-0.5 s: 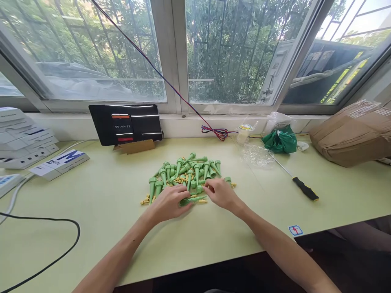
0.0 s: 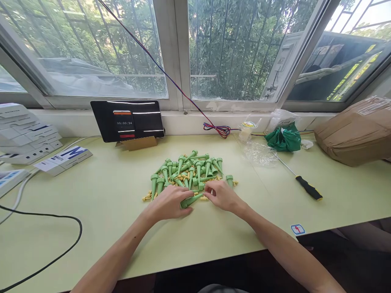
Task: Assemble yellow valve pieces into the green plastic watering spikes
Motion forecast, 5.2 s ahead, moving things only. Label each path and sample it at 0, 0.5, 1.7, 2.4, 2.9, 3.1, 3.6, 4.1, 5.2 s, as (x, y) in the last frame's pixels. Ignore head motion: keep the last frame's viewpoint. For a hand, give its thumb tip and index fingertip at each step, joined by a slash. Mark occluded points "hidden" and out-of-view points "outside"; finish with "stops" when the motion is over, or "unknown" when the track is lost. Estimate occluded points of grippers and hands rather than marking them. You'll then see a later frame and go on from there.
green watering spike: (192, 198) (191, 199) (191, 183) (189, 182) (188, 183) (185, 186) (187, 192) (194, 197) (196, 197)
yellow valve piece: (205, 199) (204, 201) (201, 190) (201, 189) (203, 190) (205, 188) (204, 184) (201, 187) (201, 188)
right hand: (205, 194)/(207, 196) (204, 200)/(206, 200) (201, 191)/(206, 194) (202, 192)/(204, 187) (204, 193)/(200, 189) (206, 190)/(206, 186) (208, 184)/(205, 184) (205, 186)/(206, 191) (204, 189)/(203, 188)

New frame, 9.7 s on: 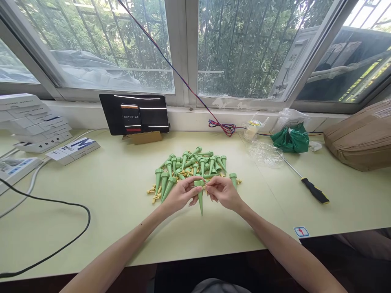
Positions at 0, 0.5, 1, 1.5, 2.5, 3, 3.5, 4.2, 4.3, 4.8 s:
green watering spike: (200, 197) (200, 197) (200, 197) (200, 196) (200, 209) (196, 208) stops
yellow valve piece: (205, 188) (205, 188) (205, 188) (205, 187) (205, 200) (203, 202) stops
left hand: (203, 187)/(206, 180) (202, 186)/(206, 180) (203, 186)/(206, 179) (202, 186)/(206, 179) (202, 198)/(204, 193) (200, 197)/(202, 195) (193, 178)/(192, 184) (196, 182)/(194, 188) stops
right hand: (205, 187)/(209, 190) (205, 187)/(208, 190) (205, 187)/(209, 190) (205, 187)/(209, 189) (206, 188)/(211, 195) (208, 185)/(213, 192) (222, 168)/(223, 174) (217, 177)/(214, 178) (216, 176)/(213, 177) (218, 177)/(217, 181)

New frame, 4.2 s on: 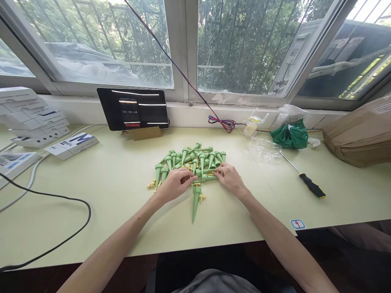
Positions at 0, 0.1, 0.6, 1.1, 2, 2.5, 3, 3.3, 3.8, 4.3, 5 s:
green watering spike: (195, 202) (195, 202) (195, 202) (195, 204) (196, 198) (197, 194) (198, 194) (198, 196) (198, 197) (198, 196) (196, 189)
yellow valve piece: (202, 198) (202, 198) (202, 198) (202, 198) (203, 192) (204, 189) (204, 186) (204, 189) (205, 191) (204, 188) (202, 181)
yellow valve piece: (214, 171) (214, 171) (215, 172) (219, 168) (214, 169) (213, 170) (209, 177) (206, 178) stops
left hand: (195, 177)/(194, 183) (196, 178)/(193, 183) (198, 179)/(195, 185) (200, 187)/(197, 189) (199, 188)/(199, 187) (199, 184)/(200, 184) (200, 183)/(199, 183) (200, 186)/(206, 178) (202, 187)/(208, 179) (201, 186)/(206, 178) (197, 177)/(200, 174)
right hand: (215, 173)/(213, 173) (215, 172)/(212, 173) (217, 173)/(215, 177) (221, 167)/(221, 172) (211, 170)/(216, 174) (211, 172)/(215, 174) (206, 177)/(211, 179) (204, 183)/(209, 184) (205, 184)/(206, 183) (206, 178)/(207, 180) (207, 178)/(206, 178)

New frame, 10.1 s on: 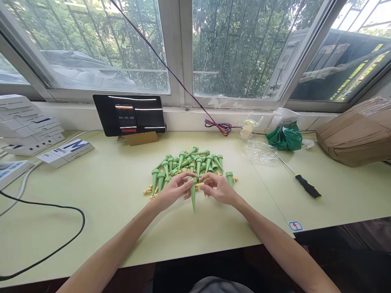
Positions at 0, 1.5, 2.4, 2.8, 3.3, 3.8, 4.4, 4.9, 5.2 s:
green watering spike: (193, 194) (193, 195) (194, 196) (194, 195) (194, 196) (195, 197) (196, 198) (199, 203) (203, 205)
yellow valve piece: (197, 187) (198, 188) (198, 189) (199, 188) (199, 189) (200, 188) (201, 188) (204, 197) (206, 196)
left hand: (194, 181)/(199, 178) (194, 181)/(199, 178) (196, 184)/(200, 181) (196, 183)/(200, 180) (197, 184)/(200, 180) (198, 184)/(201, 182) (199, 185)/(201, 183) (203, 192)/(201, 188) (203, 191)/(203, 189)
right hand: (200, 187)/(201, 185) (200, 187)/(203, 189) (201, 186)/(205, 195) (201, 184)/(207, 195) (201, 184)/(208, 196) (201, 183)/(209, 194) (201, 197)/(203, 179) (198, 199)/(195, 184) (201, 199)/(197, 190)

